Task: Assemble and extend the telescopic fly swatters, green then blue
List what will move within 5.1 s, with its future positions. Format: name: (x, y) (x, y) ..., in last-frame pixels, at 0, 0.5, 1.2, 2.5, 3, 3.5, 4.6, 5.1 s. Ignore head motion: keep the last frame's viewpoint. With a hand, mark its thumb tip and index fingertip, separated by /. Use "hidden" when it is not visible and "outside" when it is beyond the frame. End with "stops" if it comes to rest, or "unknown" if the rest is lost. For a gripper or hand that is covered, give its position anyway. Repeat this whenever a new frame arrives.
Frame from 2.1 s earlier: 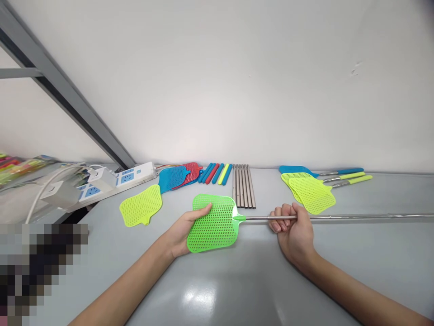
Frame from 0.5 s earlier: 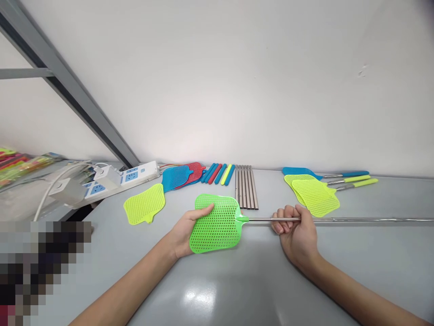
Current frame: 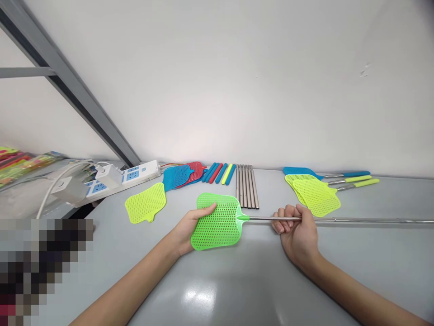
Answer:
left hand: (218, 206)/(230, 207) (219, 205)/(229, 205) (220, 205)/(228, 203) (220, 205)/(225, 206) (220, 203)/(223, 204) (218, 201)/(219, 206) (217, 202)/(215, 203) (218, 203)/(216, 203)

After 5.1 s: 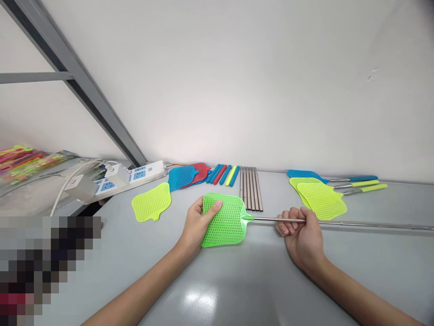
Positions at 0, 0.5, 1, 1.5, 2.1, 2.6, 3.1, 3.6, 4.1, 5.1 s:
left hand: (222, 203)/(220, 203) (222, 203)/(219, 202) (222, 203)/(220, 202) (222, 202)/(220, 202) (222, 202)/(221, 203) (221, 201)/(223, 203) (221, 201)/(225, 204) (222, 201)/(227, 204) (221, 201)/(228, 202) (226, 206)/(231, 205)

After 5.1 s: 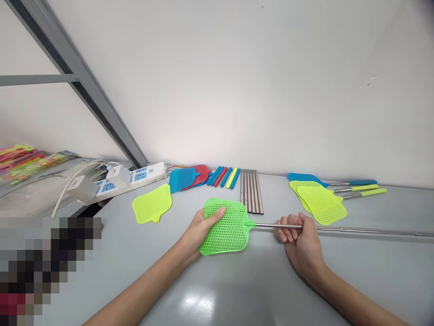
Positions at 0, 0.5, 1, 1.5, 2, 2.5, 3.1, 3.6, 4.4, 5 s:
left hand: (226, 209)/(232, 208) (226, 208)/(232, 207) (225, 208)/(236, 209) (225, 210)/(237, 211) (224, 215)/(238, 211) (222, 212)/(237, 210) (224, 208)/(237, 205) (224, 209)/(239, 206) (227, 214)/(243, 207) (229, 230)/(243, 218)

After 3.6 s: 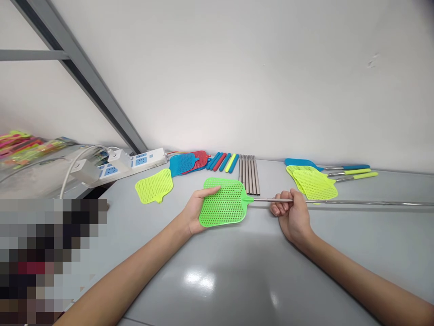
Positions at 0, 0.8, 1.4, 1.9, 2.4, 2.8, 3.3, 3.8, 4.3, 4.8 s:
green telescopic fly swatter: (235, 201) (236, 202) (239, 206) (239, 209) (235, 210) (237, 210) (236, 211) (239, 213) (242, 214) (243, 215)
left hand: (222, 188)/(237, 187) (225, 193)/(240, 187) (227, 206)/(240, 197) (230, 212)/(242, 208) (230, 211)/(227, 220) (232, 211)/(233, 215) (231, 210)/(237, 206) (233, 211)/(239, 208) (237, 212)/(242, 208) (239, 211)/(245, 207)
right hand: (290, 189)/(291, 209) (290, 189)/(293, 210) (291, 190)/(294, 209) (291, 190)/(293, 209) (287, 191)/(292, 212) (285, 191)/(292, 215) (284, 191)/(284, 216) (284, 192)/(282, 218) (283, 193)/(281, 220) (283, 194)/(279, 222)

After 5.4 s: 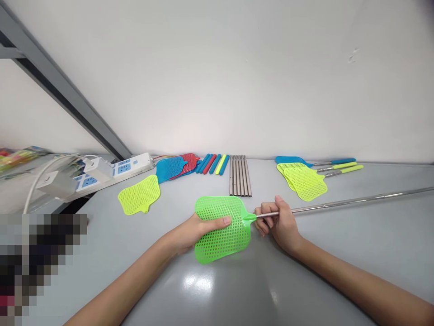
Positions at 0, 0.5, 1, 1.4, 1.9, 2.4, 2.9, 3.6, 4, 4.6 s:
green telescopic fly swatter: (237, 223) (236, 221) (236, 220) (236, 219) (225, 211) stops
left hand: (232, 220)/(239, 213) (230, 216)/(237, 209) (230, 215)/(236, 208) (231, 214)/(237, 208) (216, 194)/(222, 197) (215, 194)/(219, 198) (213, 193)/(218, 197) (213, 193)/(216, 198) (213, 193)/(216, 200) (212, 191)/(211, 194)
right hand: (274, 196)/(275, 226) (271, 195)/(271, 223) (270, 194)/(269, 221) (270, 194)/(269, 221) (260, 198)/(265, 226) (255, 204)/(261, 234) (251, 208)/(260, 233) stops

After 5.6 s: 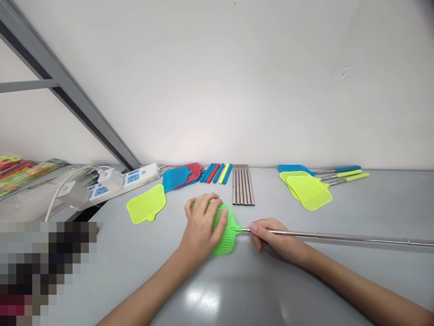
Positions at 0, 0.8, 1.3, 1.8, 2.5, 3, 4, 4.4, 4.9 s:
green telescopic fly swatter: (227, 230) (223, 232) (207, 224) (207, 220) (206, 220) (203, 220) (209, 235) (209, 236) (211, 241)
left hand: (222, 212)/(224, 206) (240, 234)/(243, 237) (228, 222)/(222, 229) (225, 217)/(214, 222) (225, 217)/(216, 222) (222, 216)/(219, 224) (229, 230)/(221, 243) (231, 230)/(221, 245) (235, 234)/(223, 251)
right hand: (250, 226)/(261, 251) (252, 223)/(269, 243) (276, 195)/(289, 215) (290, 187)/(299, 204) (290, 187)/(296, 203) (289, 187)/(291, 207) (305, 197)/(295, 218) (306, 200)/(297, 222) (303, 203)/(297, 227)

